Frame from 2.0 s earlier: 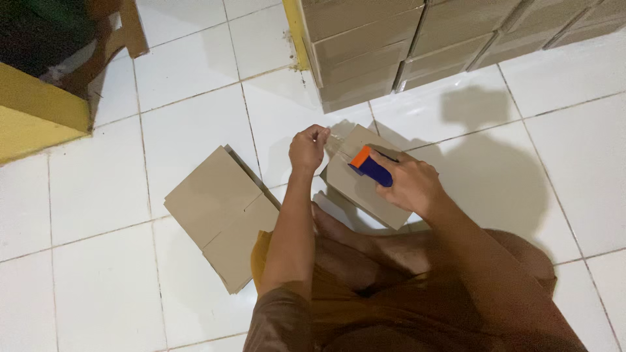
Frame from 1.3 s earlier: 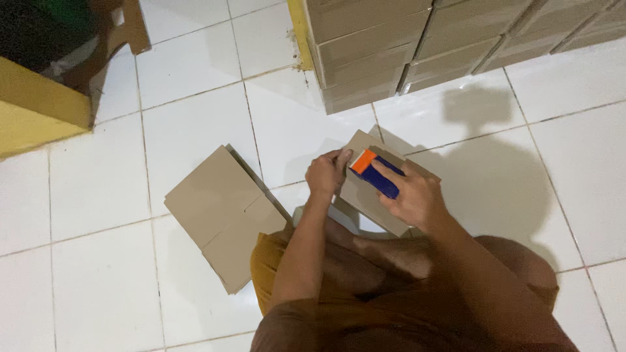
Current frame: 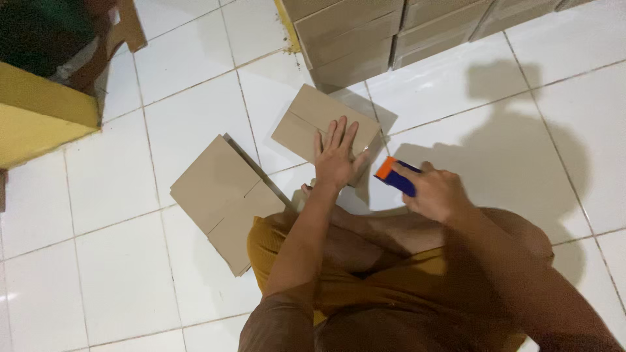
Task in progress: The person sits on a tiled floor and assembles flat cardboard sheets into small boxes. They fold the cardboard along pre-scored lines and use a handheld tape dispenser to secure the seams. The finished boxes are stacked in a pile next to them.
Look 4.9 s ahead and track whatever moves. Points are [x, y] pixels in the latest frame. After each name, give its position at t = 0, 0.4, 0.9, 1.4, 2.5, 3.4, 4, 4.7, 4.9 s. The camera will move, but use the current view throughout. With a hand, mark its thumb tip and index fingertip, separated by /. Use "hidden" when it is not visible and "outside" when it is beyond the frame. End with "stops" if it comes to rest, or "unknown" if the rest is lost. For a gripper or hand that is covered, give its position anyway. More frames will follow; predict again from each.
orange and blue tape dispenser: [397, 176] [397, 180] [421, 143] [429, 121] [413, 132] [428, 140] [426, 146] stops
small brown cardboard box: [325, 133] [324, 139] [328, 136] [359, 165] [355, 166] [366, 168] [372, 160] [365, 164] [370, 169]
left hand: [370, 155]/[355, 125] [360, 158]/[361, 123] [306, 125]/[279, 106] [349, 158]/[320, 131] [334, 105]/[333, 113] [352, 113]/[342, 116] [348, 118]/[340, 125] [328, 117]/[327, 109] [376, 136]/[360, 124]
right hand: [402, 197]/[394, 162] [393, 184]/[386, 167] [403, 149]/[418, 119] [409, 135]/[431, 101] [417, 160]/[411, 124] [418, 150]/[409, 133] [383, 112]/[385, 115] [348, 185]/[347, 147] [347, 227]/[342, 195]

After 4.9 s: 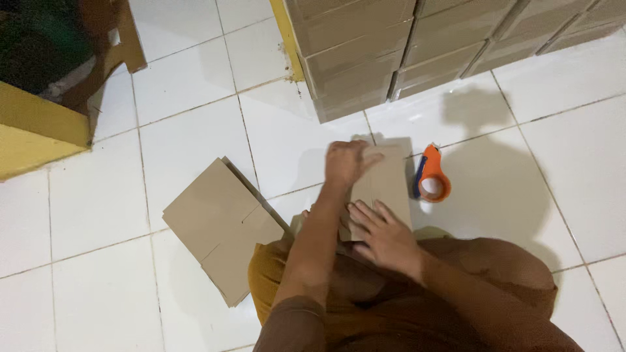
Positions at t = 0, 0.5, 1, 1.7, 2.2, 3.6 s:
orange and blue tape dispenser: [430, 176] [430, 168] [427, 145] [429, 162] [422, 158] [425, 176]
small brown cardboard box: [377, 192] [356, 170] [365, 185] [358, 182] [362, 187] [369, 205]
left hand: [380, 158]/[364, 146] [328, 174]/[309, 178] [353, 162]/[334, 151] [330, 115]/[333, 119] [351, 134]/[334, 132] [342, 154]/[334, 154]
right hand: [352, 250]/[347, 217] [415, 172]/[437, 146] [415, 161]/[438, 128] [429, 179]/[425, 143] [427, 179]/[420, 143] [393, 146]/[396, 141]

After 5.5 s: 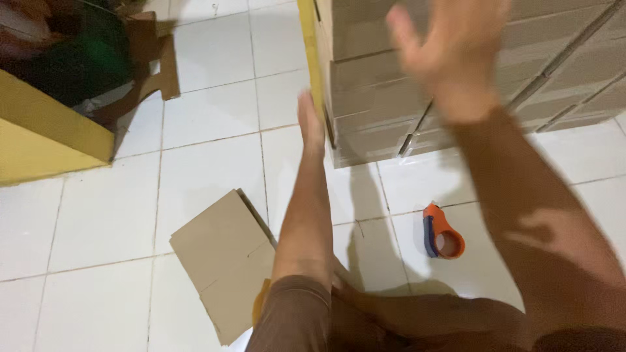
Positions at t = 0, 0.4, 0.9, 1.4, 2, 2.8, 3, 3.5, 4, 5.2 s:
small brown cardboard box: [225, 262] [225, 262] [225, 262] [225, 262] [224, 261] [322, 184] [333, 230] [351, 243] [355, 245] [364, 267]
left hand: [311, 89]/[311, 87] [332, 122]/[334, 117] [386, 107]/[393, 108] [400, 114]/[395, 114] [230, 284]/[197, 304] [298, 185]/[286, 181] [312, 185]/[291, 174] [330, 196]/[291, 173] [338, 198]/[295, 167] [321, 213]/[307, 185]
right hand: [385, 45]/[396, 8] [350, 134]/[323, 110] [412, 118]/[396, 87] [430, 131]/[432, 96] [384, 233]/[388, 212] [375, 234]/[377, 205] [366, 252]/[364, 231] [397, 243]/[390, 233] [401, 246]/[392, 238] [394, 259]/[393, 243]

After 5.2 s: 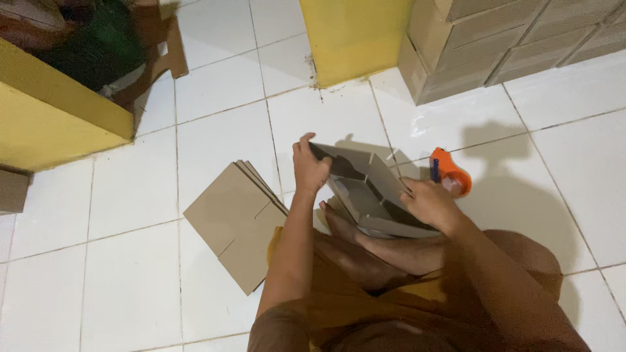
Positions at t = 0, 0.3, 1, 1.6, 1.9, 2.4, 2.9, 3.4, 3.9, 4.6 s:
orange and blue tape dispenser: [449, 174] [449, 174] [449, 174] [449, 174] [430, 175] [406, 149] [378, 153] [383, 161] [380, 162] [370, 163]
small brown cardboard box: [369, 194] [371, 168] [373, 168] [373, 174] [376, 175] [379, 178] [381, 185] [382, 176] [375, 173] [373, 181]
left hand: [327, 158]/[312, 134] [342, 168]/[344, 152] [366, 155]/[368, 138] [349, 147]/[346, 147] [354, 145]/[346, 149] [358, 146]/[350, 147] [355, 146]/[350, 148] [360, 139]/[365, 151] [350, 133]/[351, 137] [337, 146]/[338, 151]
right hand: [398, 192]/[397, 180] [394, 139]/[395, 133] [382, 189]/[372, 178] [381, 186]/[379, 166] [418, 172]/[427, 153] [411, 160]/[426, 140] [386, 173]/[396, 137] [386, 185]/[390, 152] [381, 184]/[383, 153] [374, 187]/[372, 158]

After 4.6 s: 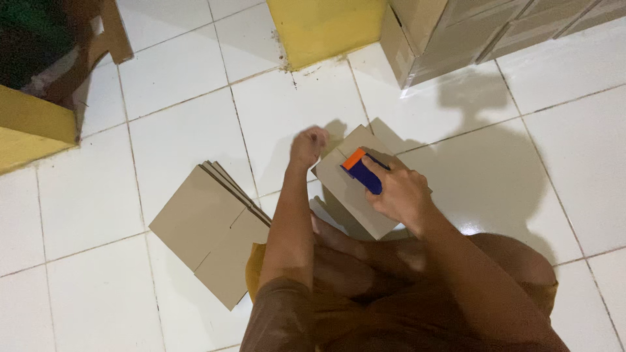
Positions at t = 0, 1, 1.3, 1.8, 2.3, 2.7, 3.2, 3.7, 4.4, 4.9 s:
orange and blue tape dispenser: [365, 171] [376, 180] [401, 192] [398, 201] [423, 151] [429, 127] [425, 152] [445, 162] [455, 170] [435, 158]
small brown cardboard box: [368, 186] [345, 154] [343, 145] [342, 151] [346, 143] [370, 172] [376, 185] [376, 185] [382, 186] [377, 184]
left hand: [325, 135]/[326, 141] [328, 130]/[306, 117] [361, 150]/[339, 123] [385, 173]/[368, 138] [327, 126]/[299, 116] [342, 189]/[323, 205] [380, 127]/[387, 135] [347, 110]/[348, 116] [376, 130]/[362, 131] [347, 131]/[342, 139]
right hand: [370, 194]/[367, 159] [381, 204]/[378, 169] [404, 214]/[400, 179] [395, 204]/[387, 187] [430, 155]/[422, 146] [442, 131]/[428, 124] [419, 172]/[440, 135] [446, 186]/[446, 147] [459, 195]/[455, 159] [417, 174]/[427, 153]

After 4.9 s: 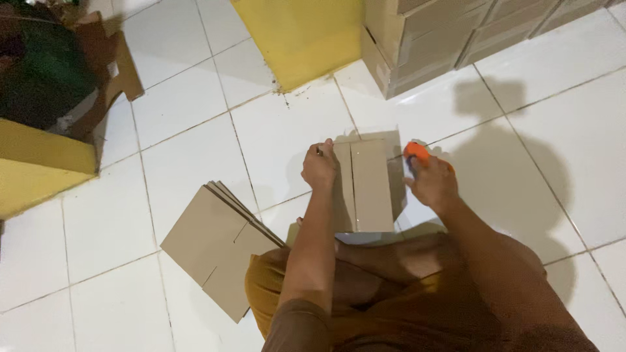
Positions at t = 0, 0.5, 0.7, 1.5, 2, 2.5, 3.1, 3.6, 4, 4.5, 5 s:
orange and blue tape dispenser: [418, 160] [434, 165] [434, 165] [425, 163] [417, 142] [405, 163] [414, 166] [433, 174] [419, 161] [426, 164] [426, 164]
small brown cardboard box: [359, 186] [367, 196] [367, 196] [348, 176] [349, 187] [347, 187] [350, 186] [354, 187] [356, 190] [371, 198] [365, 204]
left hand: [331, 141]/[328, 149] [347, 149]/[343, 156] [340, 149]/[328, 145] [315, 168]/[294, 177] [356, 163]/[339, 153] [351, 132]/[356, 136] [336, 130]/[326, 130] [351, 137]/[338, 137] [343, 139]/[332, 141] [344, 152]/[341, 158] [337, 152]/[328, 150]
right hand: [402, 176]/[410, 156] [385, 145]/[385, 148] [384, 132]/[394, 125] [403, 176]/[423, 145] [410, 164]/[430, 133] [411, 187]/[412, 152] [417, 188]/[412, 153] [439, 196]/[429, 163] [407, 182]/[407, 159] [386, 147]/[388, 150] [350, 177]/[364, 144]

